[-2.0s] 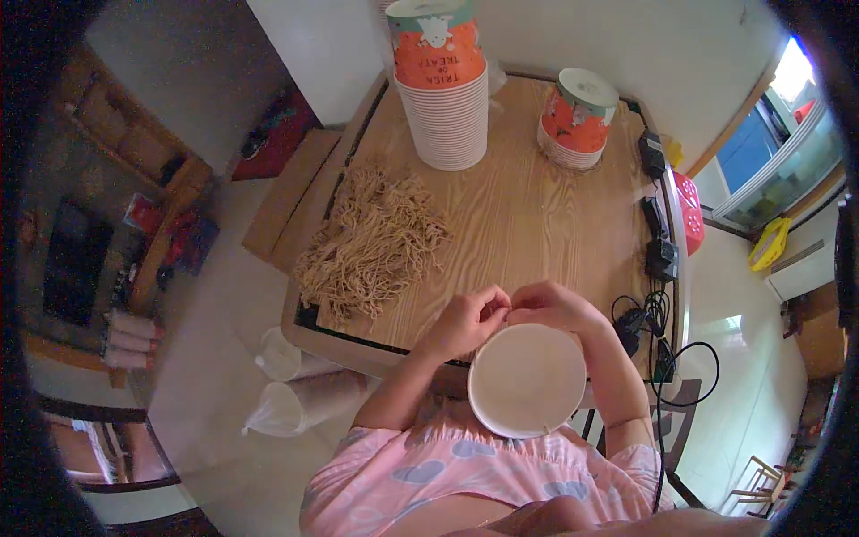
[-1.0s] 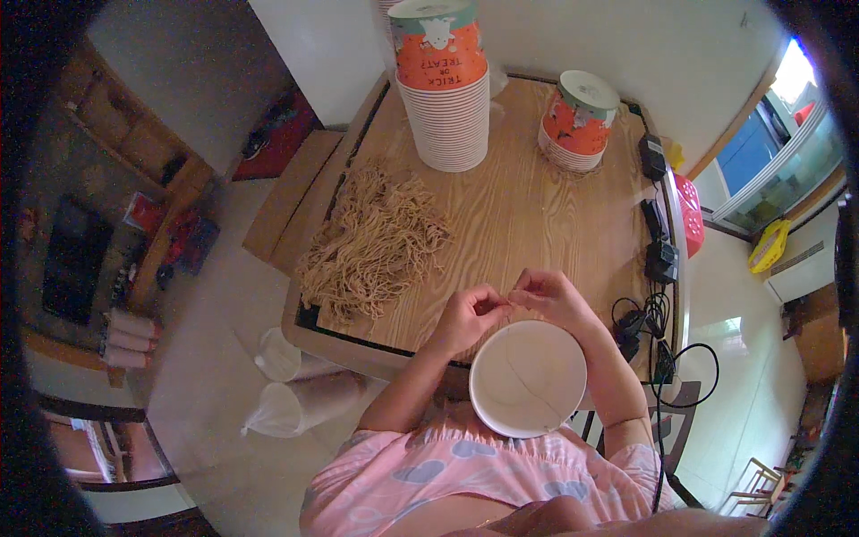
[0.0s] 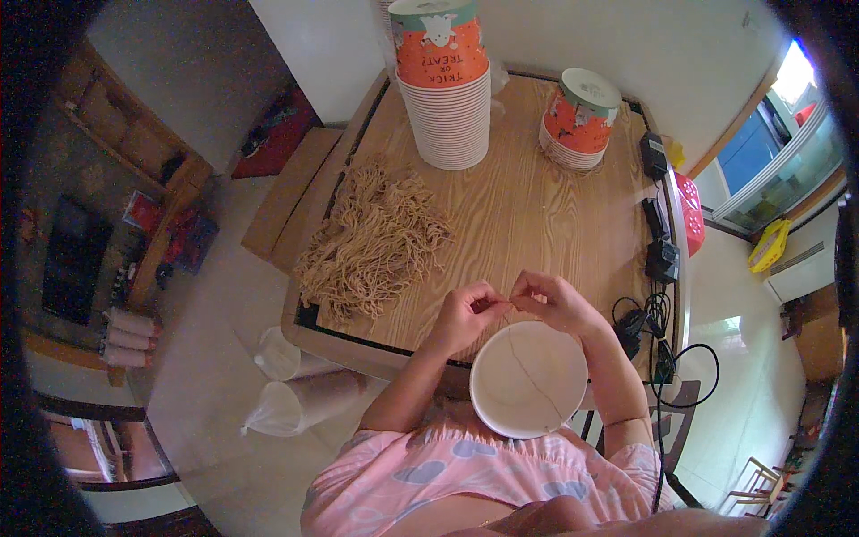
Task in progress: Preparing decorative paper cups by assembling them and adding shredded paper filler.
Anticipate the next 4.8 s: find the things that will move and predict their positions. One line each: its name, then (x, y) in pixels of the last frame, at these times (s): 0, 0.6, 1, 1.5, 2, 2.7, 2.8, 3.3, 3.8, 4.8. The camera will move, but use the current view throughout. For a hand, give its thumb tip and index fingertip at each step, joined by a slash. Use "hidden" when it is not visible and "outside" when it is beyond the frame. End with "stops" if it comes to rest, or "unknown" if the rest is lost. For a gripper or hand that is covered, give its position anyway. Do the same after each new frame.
piece of tan twine: (515, 353) (515, 352) (513, 351) (514, 350) (514, 351) (515, 352) (515, 352) (514, 351) (541, 367) (530, 384)
right hand: (516, 302)/(518, 302) (516, 298)/(526, 307) (517, 298)/(521, 302) (517, 298)/(522, 302) (519, 301)/(526, 303) (520, 299)/(522, 295) (520, 300)/(524, 296) (522, 295)/(525, 291) (539, 298)/(543, 293) (538, 313)/(542, 307)

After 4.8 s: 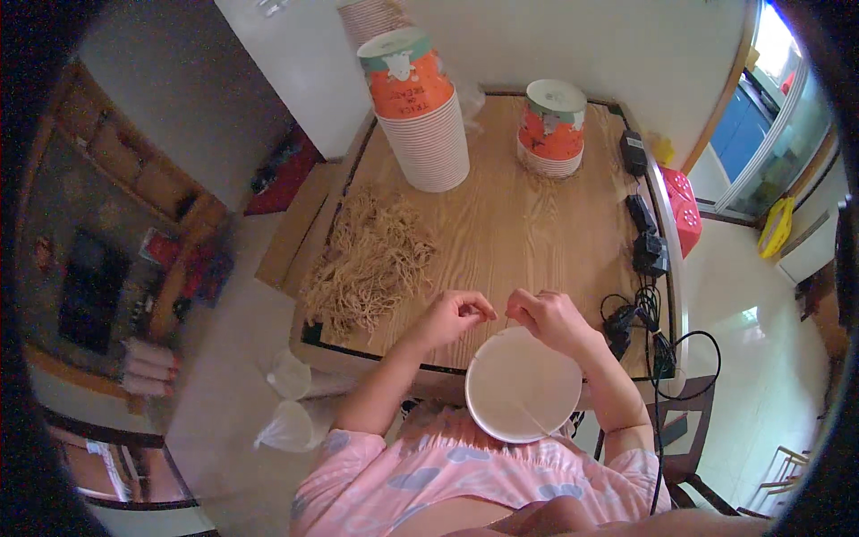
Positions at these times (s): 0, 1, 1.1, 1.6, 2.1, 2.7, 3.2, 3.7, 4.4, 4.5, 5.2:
orange Halloween paper bucket: (523, 384) (519, 369) (519, 369) (519, 374) (516, 378) (506, 377) stops
piece of tan twine: (515, 383) (498, 309) (498, 309) (498, 313) (501, 316) (495, 360) (489, 360) (505, 355) stops
right hand: (518, 313)/(521, 307) (504, 304)/(507, 299) (504, 304)/(507, 299) (501, 304)/(506, 301) (507, 310)/(512, 306) (497, 317)/(503, 312) (499, 323)/(495, 314) (506, 312)/(502, 305) (496, 312)/(501, 308) (496, 312)/(502, 308) (491, 313)/(494, 300)

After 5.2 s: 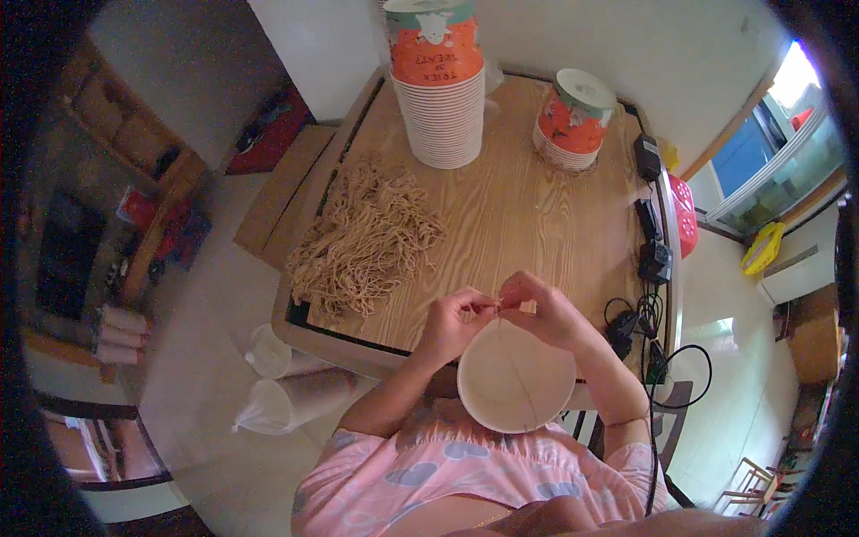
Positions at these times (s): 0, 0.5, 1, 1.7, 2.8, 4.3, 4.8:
left hand: (495, 311)/(491, 304) (477, 309)/(476, 302) (494, 311)/(494, 302) (497, 312)/(496, 299) (487, 312)/(487, 300) (491, 314)/(492, 305) (494, 316)/(492, 306)

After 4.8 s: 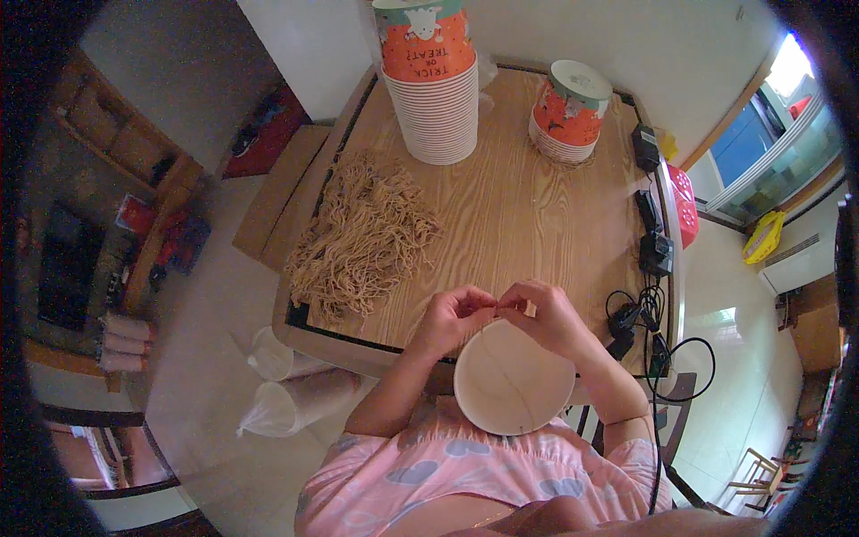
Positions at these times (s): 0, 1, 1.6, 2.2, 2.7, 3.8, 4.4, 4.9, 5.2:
piece of tan twine: (493, 354) (493, 356) (493, 356) (489, 356) (490, 355) (497, 353) (499, 353) (501, 342) (501, 339)

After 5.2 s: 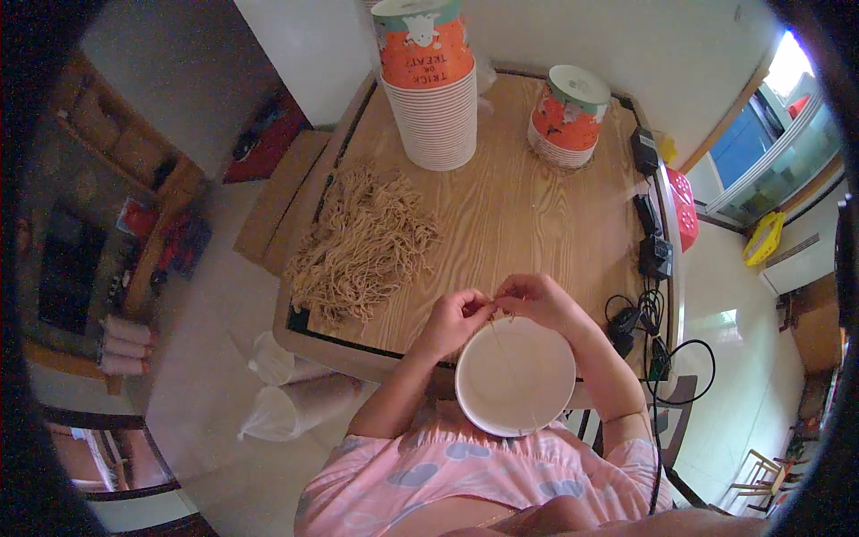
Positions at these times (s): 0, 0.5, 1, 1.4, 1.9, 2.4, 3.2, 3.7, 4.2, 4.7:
orange Halloween paper bucket: (515, 376) (507, 377) (518, 345) (517, 349) (521, 352) (528, 349) (541, 342) stops
piece of tan twine: (501, 344) (491, 309) (488, 335) (504, 348) (521, 354) (535, 348) (534, 336) (541, 343) stops
left hand: (492, 305)/(490, 308) (472, 297)/(469, 299) (479, 319)/(483, 315) (489, 337)/(494, 325) (511, 339)/(510, 334) (523, 341)/(526, 333) (530, 334)/(528, 333) (533, 334)/(534, 332) (530, 327)/(530, 325) (535, 333)/(533, 330)
right hand: (498, 303)/(499, 302) (509, 311)/(510, 313) (509, 345)/(506, 335) (515, 355)/(515, 342) (530, 357)/(531, 345) (544, 352)/(546, 343) (544, 349)/(545, 339) (542, 359)/(547, 344) stops

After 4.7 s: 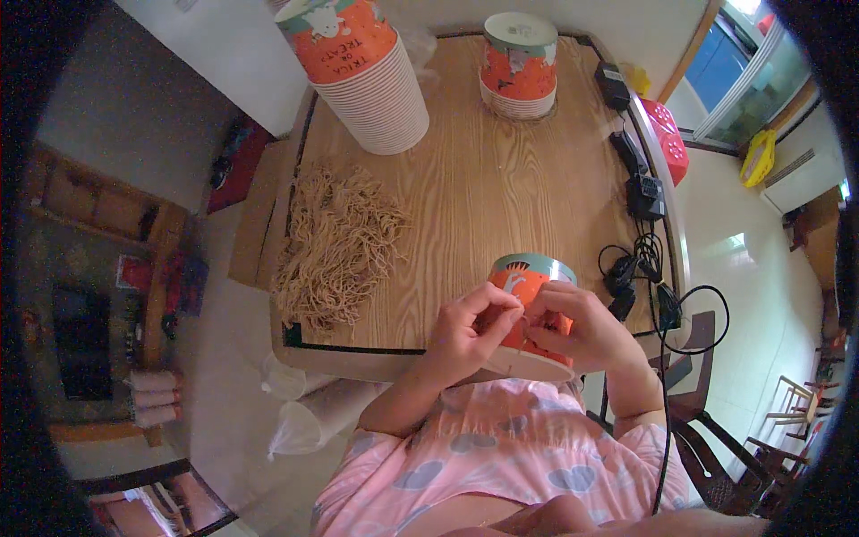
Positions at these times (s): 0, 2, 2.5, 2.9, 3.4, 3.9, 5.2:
orange Halloween paper bucket: (528, 317) (482, 293) (468, 184) (421, 172) (413, 174) (413, 169) outside
piece of tan twine: (523, 325) (429, 239) hidden hidden hidden hidden hidden
left hand: (513, 311)/(511, 309) (412, 219)/(411, 220) (433, 241)/(433, 227) (399, 213)/(423, 209) (388, 211)/(425, 203) (426, 226)/(436, 214) (453, 262)/(449, 255)
right hand: (533, 339)/(534, 323) (546, 239)/(542, 245) (508, 210)/(512, 209) (471, 239)/(474, 186) (455, 215)/(476, 152) (490, 184)/(484, 154) (701, 44)/(698, 22)

